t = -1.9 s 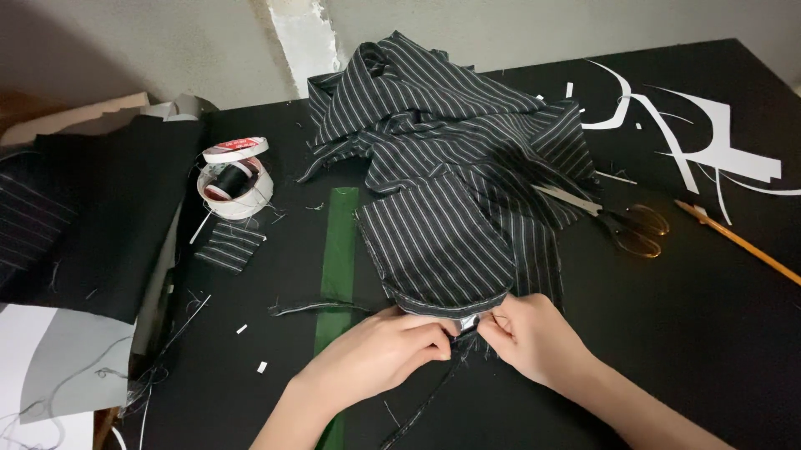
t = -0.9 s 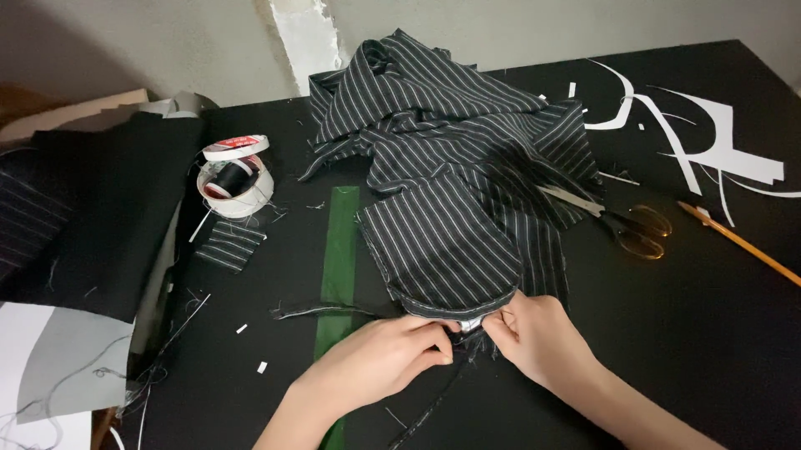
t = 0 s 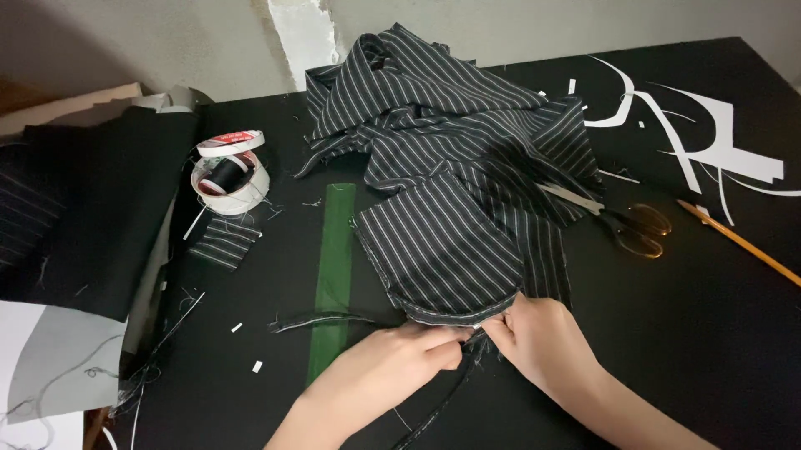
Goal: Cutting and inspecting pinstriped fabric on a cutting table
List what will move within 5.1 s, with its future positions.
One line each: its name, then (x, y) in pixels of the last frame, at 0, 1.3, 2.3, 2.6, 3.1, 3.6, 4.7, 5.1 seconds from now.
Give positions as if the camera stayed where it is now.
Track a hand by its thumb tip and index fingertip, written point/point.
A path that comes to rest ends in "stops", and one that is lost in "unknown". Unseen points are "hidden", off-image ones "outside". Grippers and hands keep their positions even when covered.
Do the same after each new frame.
rounded pinstriped fabric piece: (438, 252) (445, 258) (455, 259) (453, 255) stops
amber-handled scissors: (603, 210) (603, 210) (603, 210) (603, 210) (606, 217) hidden (567, 361) (568, 360)
left hand: (426, 367)/(442, 367) (463, 375)/(452, 371) (480, 334)/(469, 340) (473, 323)/(454, 322) (470, 321)/(447, 343) (466, 315)/(453, 334) stops
right hand: (496, 316)/(525, 334) (617, 241)/(622, 244) (651, 223)/(651, 225) (663, 316)/(649, 315) (636, 246)/(644, 228) unknown

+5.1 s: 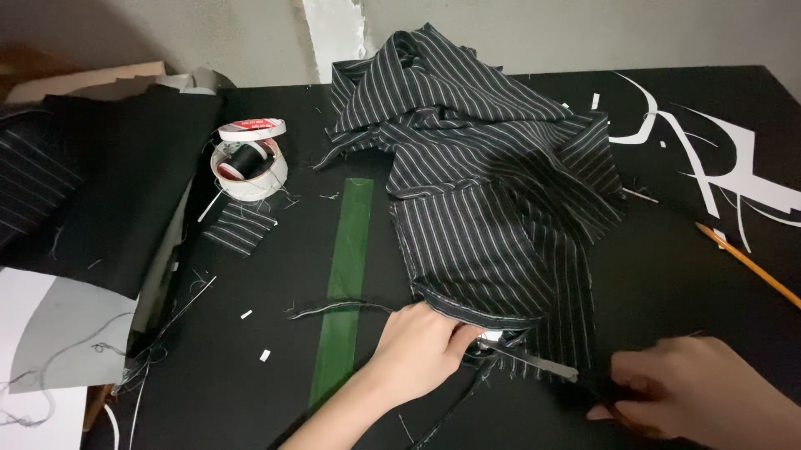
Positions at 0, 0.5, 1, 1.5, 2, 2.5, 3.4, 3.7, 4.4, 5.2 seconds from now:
rounded pinstriped fabric piece: (471, 257) (471, 262) (583, 247) stops
amber-handled scissors: (578, 376) (698, 259) outside stops
sewing needle with thread: hidden hidden hidden hidden hidden hidden hidden (582, 321) (571, 276) (571, 294)
left hand: (479, 324)/(463, 339) (484, 327)/(467, 342) (576, 361)/(582, 364) (689, 379)/(685, 384) (631, 314)/(668, 268) (596, 286)/(600, 255) (580, 287)/(603, 325) (581, 316)/(587, 351) (575, 302)/(597, 326) (581, 323)/(576, 352)
right hand: (601, 417)/(644, 403) (702, 310)/(727, 270) (662, 359)/(648, 349) (656, 377)/(660, 414) (609, 292)/(619, 323) (595, 248)/(613, 267) (646, 238)/(593, 242) (591, 319)/(578, 326) (594, 243)/(570, 248) (570, 270)/(568, 280)

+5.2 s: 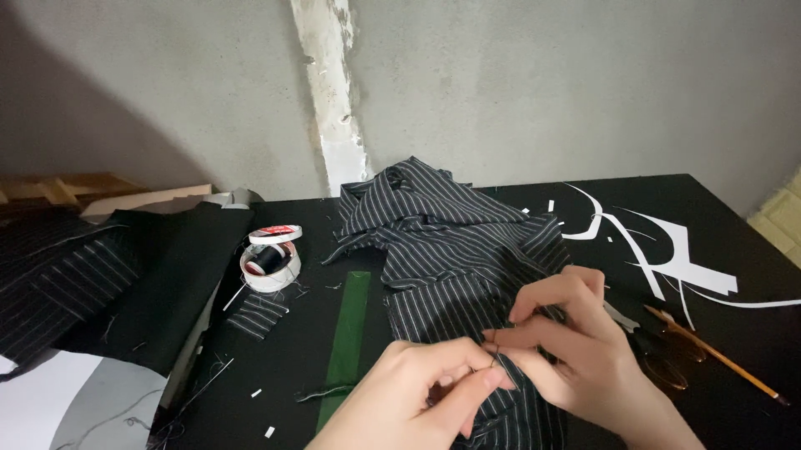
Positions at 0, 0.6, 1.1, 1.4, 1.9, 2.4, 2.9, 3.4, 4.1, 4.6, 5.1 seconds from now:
rounded pinstriped fabric piece: (451, 315) (451, 315) (451, 315) (451, 315) (451, 315) (451, 315) (451, 315) (451, 315) (451, 315) (451, 315) (472, 325)
sewing needle with thread: (496, 355) (505, 359) (524, 373) (532, 369) (539, 361) (516, 329) (506, 337) hidden hidden hidden hidden
left hand: (501, 375)/(503, 399) (481, 357)/(488, 381) (488, 370)/(494, 394) (483, 369)/(491, 395) (463, 360)/(476, 387) (451, 354)/(468, 384) (442, 343)/(455, 375) (348, 279)/(373, 287) (340, 252)/(356, 252) outside/(482, 369) (427, 301)/(432, 291)
right hand: (493, 338)/(494, 345) (492, 364)/(515, 363) (512, 383)/(552, 381) (516, 374)/(566, 379) (525, 366)/(564, 365) (519, 339)/(509, 321) (518, 344)/(515, 356) (490, 360)/(485, 397) (701, 376)/(644, 426) (721, 268)/(731, 249) (577, 349)/(550, 359)

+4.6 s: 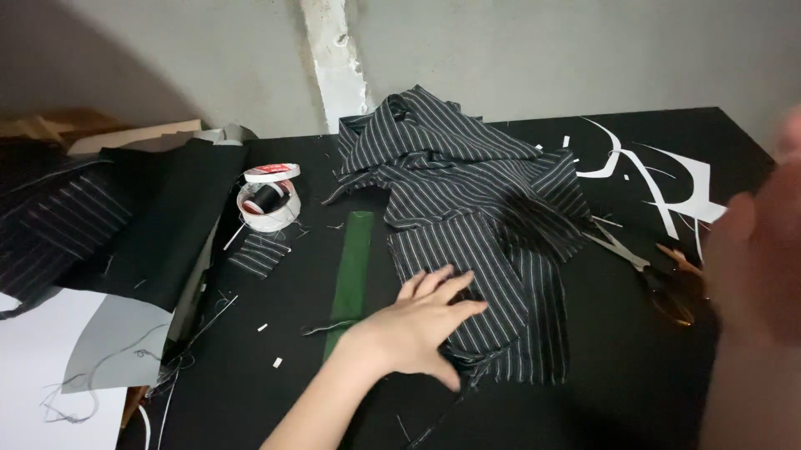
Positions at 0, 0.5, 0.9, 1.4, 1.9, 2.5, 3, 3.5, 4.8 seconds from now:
rounded pinstriped fabric piece: (461, 281) (482, 247) (475, 318) (478, 310) (491, 286) (525, 260) (554, 229) (561, 226) (561, 221)
sewing needle with thread: hidden hidden hidden hidden hidden (622, 158) (676, 133) (670, 131) (665, 131)
left hand: (460, 385)/(486, 303) (432, 230)/(437, 219) (435, 229)/(448, 192) (468, 251)/(447, 253) (475, 255)/(471, 252) (496, 302)/(487, 297) (495, 318)/(474, 326) (499, 318)/(491, 308) (492, 322)/(502, 288)
right hand: (754, 196)/(771, 175) (593, 278)/(561, 289) (542, 294)/(509, 307) (515, 269)/(489, 279) (526, 249)/(498, 258) (598, 183)/(565, 199) (647, 153)/(609, 165) (643, 148)/(605, 165) (638, 148)/(604, 160)

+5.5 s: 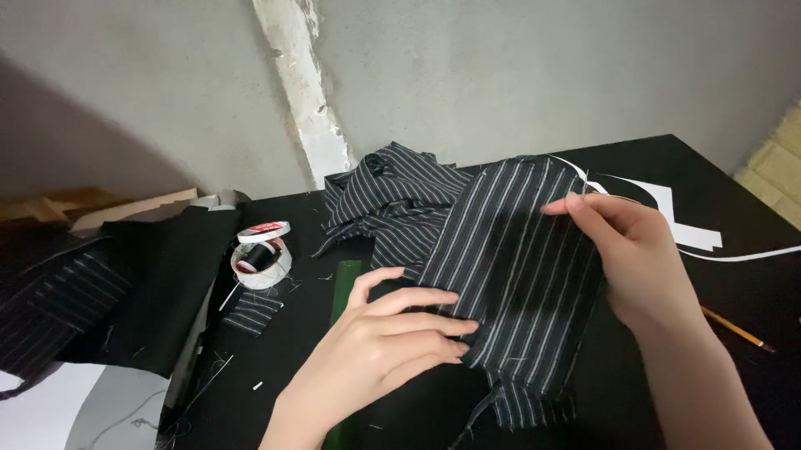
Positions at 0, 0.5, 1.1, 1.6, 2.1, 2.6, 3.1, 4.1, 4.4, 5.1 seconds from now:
rounded pinstriped fabric piece: (513, 273) (513, 279) (518, 280) (520, 279) (520, 274) (522, 281) (522, 287) (500, 338) (491, 333) (497, 337)
sewing needle with thread: (586, 183) (580, 186) (586, 183) (592, 183) (597, 181) (592, 185) (592, 187) hidden hidden (516, 326)
left hand: (455, 363)/(464, 354) (466, 375)/(480, 364) (464, 378)/(475, 379) (469, 373)/(486, 371) (462, 382)/(466, 370) (470, 380)/(470, 374) (463, 386)/(469, 378) (474, 334)/(466, 331) (470, 329)/(464, 299) (477, 337)/(473, 311)
right hand: (570, 201)/(543, 209) (564, 202)/(539, 213) (571, 201)/(547, 215) (580, 203)/(555, 214) (581, 200)/(556, 213) (579, 201)/(554, 215) (580, 203)/(552, 218) (568, 252)/(557, 234) (520, 333)/(517, 333) (525, 327)/(523, 332)

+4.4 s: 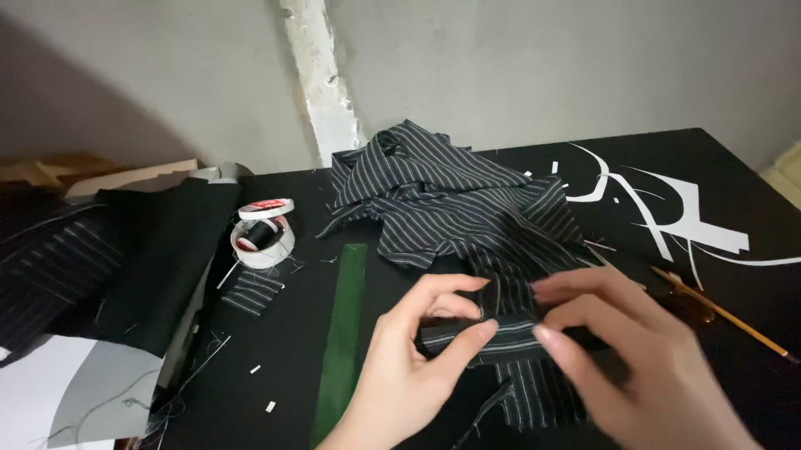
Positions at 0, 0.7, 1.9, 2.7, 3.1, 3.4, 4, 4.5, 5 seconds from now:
rounded pinstriped fabric piece: (513, 331) (519, 336) (530, 332) (530, 333) (531, 332) (534, 333) (535, 332) (536, 328) (544, 331)
sewing needle with thread: hidden (540, 324) (521, 340) (525, 343) (526, 346) (528, 349) (526, 350) (521, 348) (519, 352)
left hand: (491, 325)/(485, 291) (498, 334)/(494, 305) (507, 339)/(487, 337) (509, 344)/(498, 337) (513, 349)/(503, 337) (515, 350)/(505, 341) (513, 347)/(507, 342) stops
right hand: (546, 333)/(542, 332) (551, 326)/(547, 331) (538, 344)/(543, 357) (541, 343)/(547, 359) (544, 347)/(547, 366) (548, 350)/(544, 366) (543, 352)/(534, 367) (527, 355)/(522, 357) (531, 349)/(519, 368)

